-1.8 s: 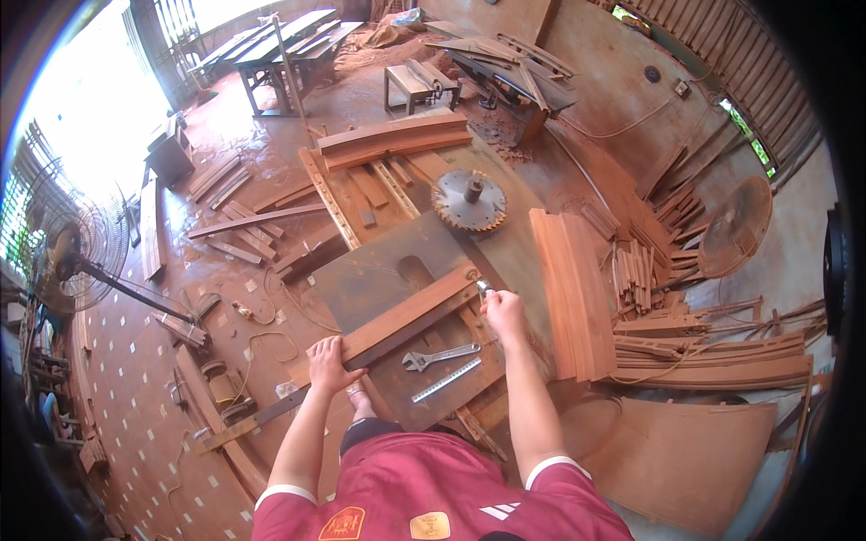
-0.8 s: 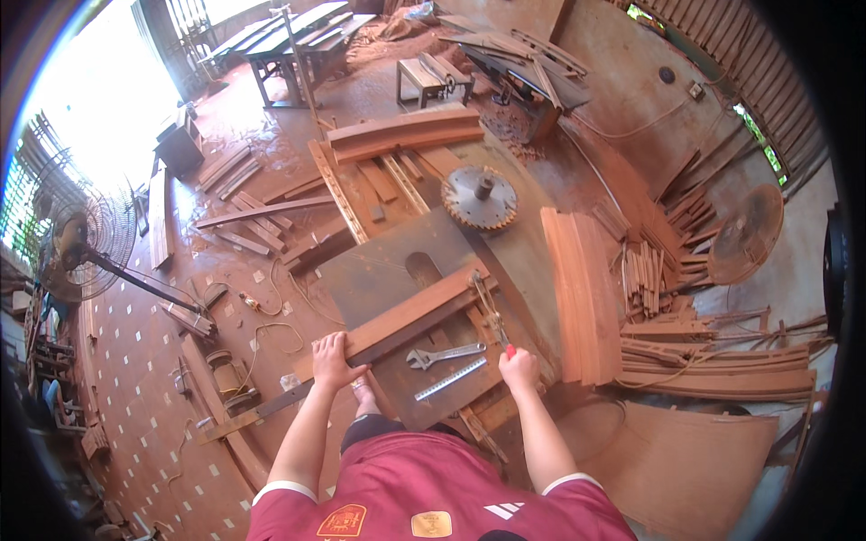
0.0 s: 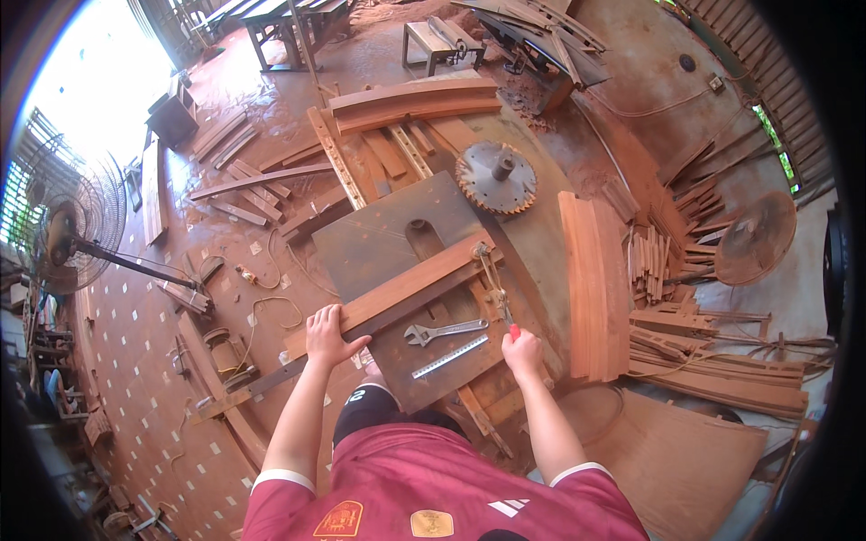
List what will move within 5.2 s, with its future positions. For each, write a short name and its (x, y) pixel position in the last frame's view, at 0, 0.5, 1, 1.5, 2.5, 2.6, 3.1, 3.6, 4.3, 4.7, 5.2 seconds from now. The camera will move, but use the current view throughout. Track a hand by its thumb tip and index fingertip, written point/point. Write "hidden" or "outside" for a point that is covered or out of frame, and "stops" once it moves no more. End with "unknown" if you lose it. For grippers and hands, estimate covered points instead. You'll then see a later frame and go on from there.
curved wooden plank: (392, 291) (375, 261) (364, 245) (358, 233) (351, 220) (351, 220) (352, 225) (361, 243) (384, 290) (390, 309) (399, 313)
red-handled toggle clamp: (498, 293) (490, 265) (484, 247) (477, 235) (465, 220) (466, 218) (469, 221) (480, 240) (496, 284) (508, 296) (511, 303)
slotted metal sliding table with fence: (410, 284) (398, 256) (391, 240) (385, 229) (380, 219) (380, 218) (385, 223) (393, 242) (414, 287) (432, 301) (428, 307)
left hand: (368, 337)/(340, 307) (354, 305)/(329, 277) (347, 286)/(321, 257) (340, 273)/(316, 247) (337, 259)/(312, 232) (337, 259)/(312, 232) (340, 263)/(313, 235) (350, 282)/(321, 252) (371, 329)/(337, 297) (383, 347)/(348, 316) (386, 352)/(351, 322)
right hand: (509, 331)/(514, 339) (499, 302)/(505, 310) (491, 284)/(499, 292) (485, 271)/(492, 280) (476, 257)/(485, 265) (477, 256)/(485, 265) (480, 259)/(488, 267) (489, 276)/(497, 284) (507, 317)/(513, 324) (519, 334)/(524, 339) (520, 340)/(525, 346)

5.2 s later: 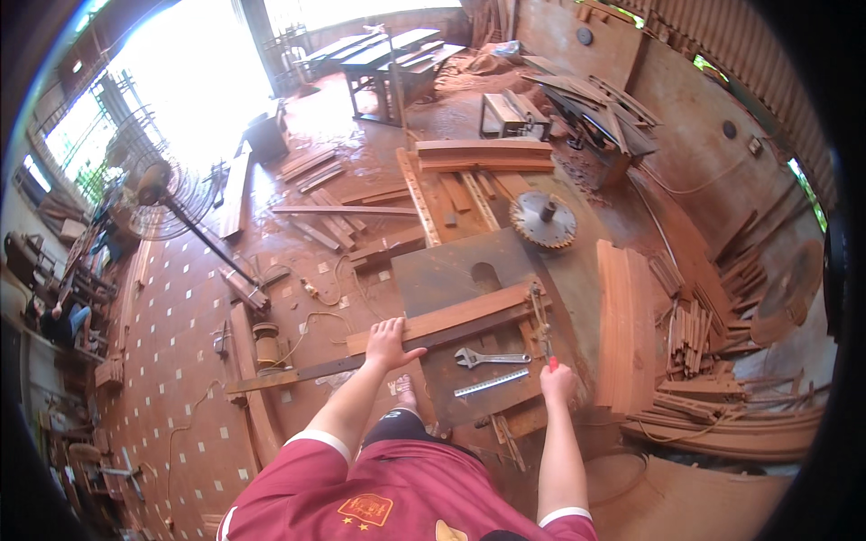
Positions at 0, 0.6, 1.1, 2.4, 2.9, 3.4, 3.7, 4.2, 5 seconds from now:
curved wooden plank: (444, 318) (447, 317) (445, 315) (427, 269) (424, 252) (424, 241) stops
red-handled toggle clamp: (544, 330) (543, 331) (541, 327) (522, 282) (514, 268) (509, 258) (509, 256) (505, 249) (502, 249)
slotted metal sliding table with fence: (470, 323) (470, 322) (469, 319) (451, 270) (445, 254) (442, 242) stops
left hand: (425, 350)/(401, 318) (423, 351)/(399, 319) (422, 348)/(398, 317) (406, 298)/(387, 270) (400, 281)/(382, 254) (398, 270)/(380, 244) (399, 268)/(380, 241) stops
right hand: (548, 365)/(552, 373) (548, 367)/(552, 374) (546, 363)/(551, 371) (528, 316)/(533, 325) (519, 300)/(526, 309) (514, 286)/(521, 296) (515, 285)/(522, 295) (510, 279)/(516, 289) (508, 279)/(514, 289)

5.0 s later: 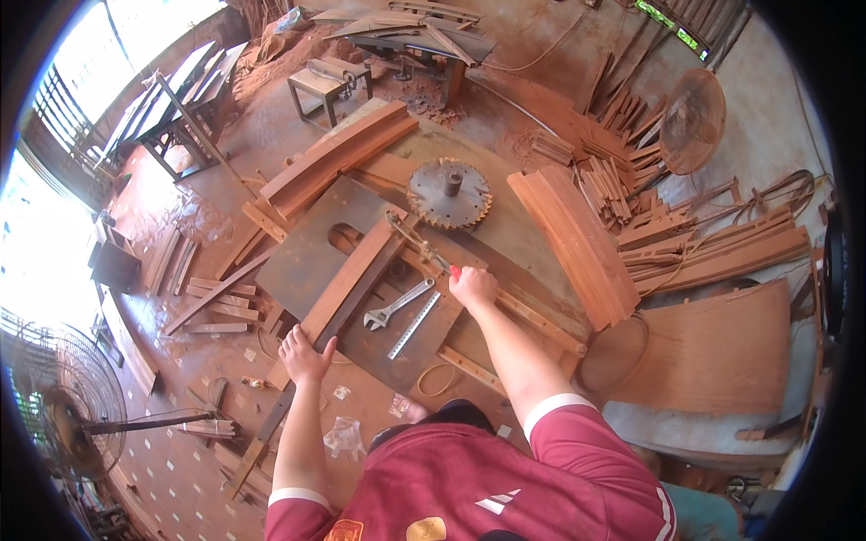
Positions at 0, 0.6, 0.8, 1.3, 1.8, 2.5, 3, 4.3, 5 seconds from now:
curved wooden plank: (341, 285) (354, 298) (361, 303) (393, 325) (435, 344) (429, 338) hidden (433, 343) (430, 361)
red-handled toggle clamp: (426, 249) (444, 257) (452, 262) (482, 282) (516, 305) (511, 305) (514, 306) stops
slotted metal sliding table with fence: (356, 280) (370, 291) (378, 296) (411, 318) (449, 343) (460, 340) (467, 341) (457, 340) (449, 348)
left hand: (333, 340)/(295, 325) (350, 349)/(310, 335) (358, 354)/(318, 341) (390, 378)/(349, 366) (428, 400)/(387, 391) (420, 401)/(380, 391) unknown
right hand: (453, 276)/(463, 281) (471, 284)/(481, 288) (479, 289)/(489, 293) (507, 309)/(515, 312) (539, 330)/(545, 333) (534, 332)/(537, 335) (537, 330)/(540, 337) (538, 330)/(544, 336) (545, 332)/(552, 336)

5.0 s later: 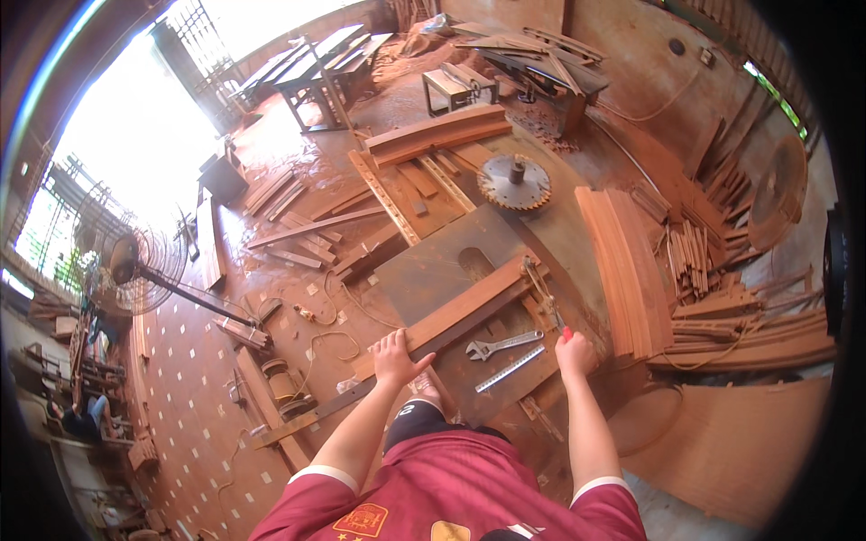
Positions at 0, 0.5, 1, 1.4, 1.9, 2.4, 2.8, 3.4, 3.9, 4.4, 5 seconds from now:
curved wooden plank: (447, 315) (448, 314) (443, 317) (445, 318) (445, 318) (441, 310) (433, 296) (423, 276) (414, 265) (405, 254) (400, 245)
red-handled toggle clamp: (548, 303) (551, 301) (553, 302) (555, 302) (557, 302) (548, 295) (539, 287) (523, 271) (517, 258) (510, 246) (501, 238)
slotted metal sliding table with fence: (467, 310) (466, 309) (469, 310) (475, 311) (475, 309) (468, 302) (457, 291) (444, 269) (436, 259) (428, 249) (422, 238)
left hand: (432, 355)/(401, 329) (434, 354)/(403, 328) (436, 355)/(403, 329) (436, 354)/(405, 329) (437, 355)/(406, 330) (430, 349)/(398, 323) (420, 336)/(390, 311) (405, 316)/(377, 291) (399, 303)/(371, 278) (393, 290)/(367, 267) (385, 280)/(360, 259)
right hand: (563, 335)/(570, 345) (566, 334)/(573, 343) (567, 335)/(574, 343) (570, 334)/(577, 343) (570, 335)/(577, 345) (563, 329)/(570, 338) (553, 318)/(560, 328) (537, 301)/(545, 311) (530, 289)/(537, 298) (523, 275)/(531, 284) (514, 265)/(523, 275)

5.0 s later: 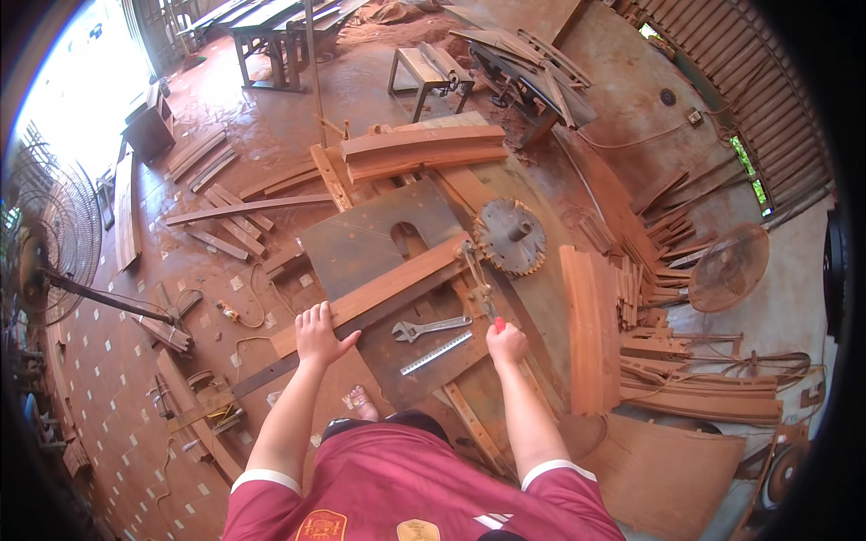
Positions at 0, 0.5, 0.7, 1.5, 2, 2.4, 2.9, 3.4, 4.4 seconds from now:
curved wooden plank: (374, 291) (369, 282) (366, 279) (366, 274) (369, 276) (380, 298) (409, 334) (421, 363) (427, 362)
red-handled toggle clamp: (483, 291) (479, 282) (476, 280) (471, 277) (475, 277) (485, 296) (499, 331) (516, 363) (517, 365)
slotted metal sliding table with fence: (399, 284) (393, 276) (391, 274) (391, 270) (393, 273) (405, 295) (430, 334) (450, 366) (454, 370)
left hand: (355, 333)/(324, 303) (349, 324)/(318, 294) (348, 322)/(317, 291) (344, 317)/(313, 287) (349, 319)/(318, 289) (360, 341)/(328, 312) (382, 382)/(349, 356) (396, 409)/(366, 384) (397, 411)/(365, 386)
right hand: (494, 324)/(500, 333) (488, 317)/(495, 326) (486, 315)/(493, 323) (483, 312)/(489, 321) (486, 311)/(492, 318) (496, 331)/(503, 338) (510, 365)/(515, 371) (524, 391)/(526, 397) (525, 391)/(527, 400)

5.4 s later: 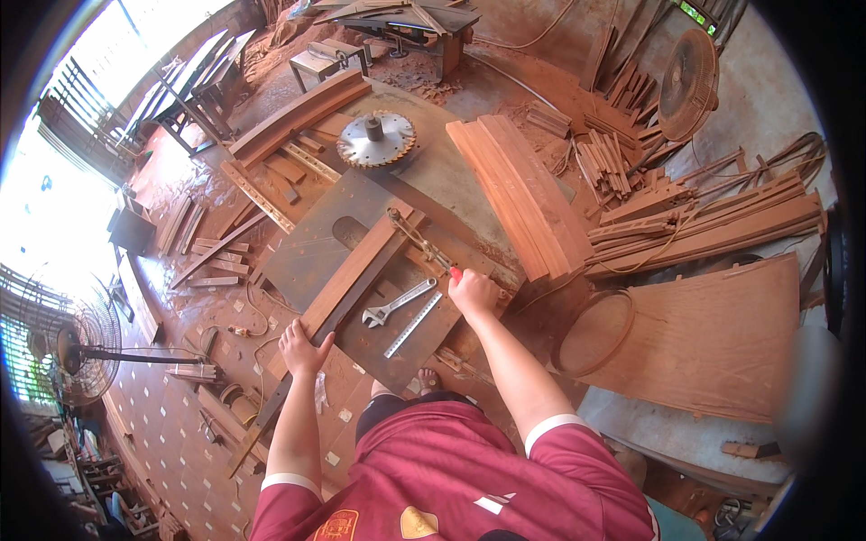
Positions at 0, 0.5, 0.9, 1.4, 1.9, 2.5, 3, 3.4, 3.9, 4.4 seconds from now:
curved wooden plank: (344, 280) (343, 279) (343, 278) (340, 286) (342, 286) (341, 287) (331, 278) (318, 265) (297, 251) (288, 240)
red-handled toggle clamp: (429, 249) (428, 246) (429, 245) (433, 244) (438, 243) (442, 246) (426, 237) (414, 228) (397, 209) (382, 200)
slotted metal sliding table with fence: (361, 275) (361, 272) (360, 272) (359, 275) (363, 273) (364, 276) (351, 266) (335, 255) (318, 238) (306, 227)
right hand: (454, 274)/(464, 284) (454, 273)/(464, 281) (454, 272)/(465, 281) (457, 276)/(466, 279) (461, 276)/(470, 280) (461, 276)/(472, 278) (447, 267)/(461, 272) (434, 256)/(448, 262) (414, 237)/(428, 242) (397, 226)/(412, 233)

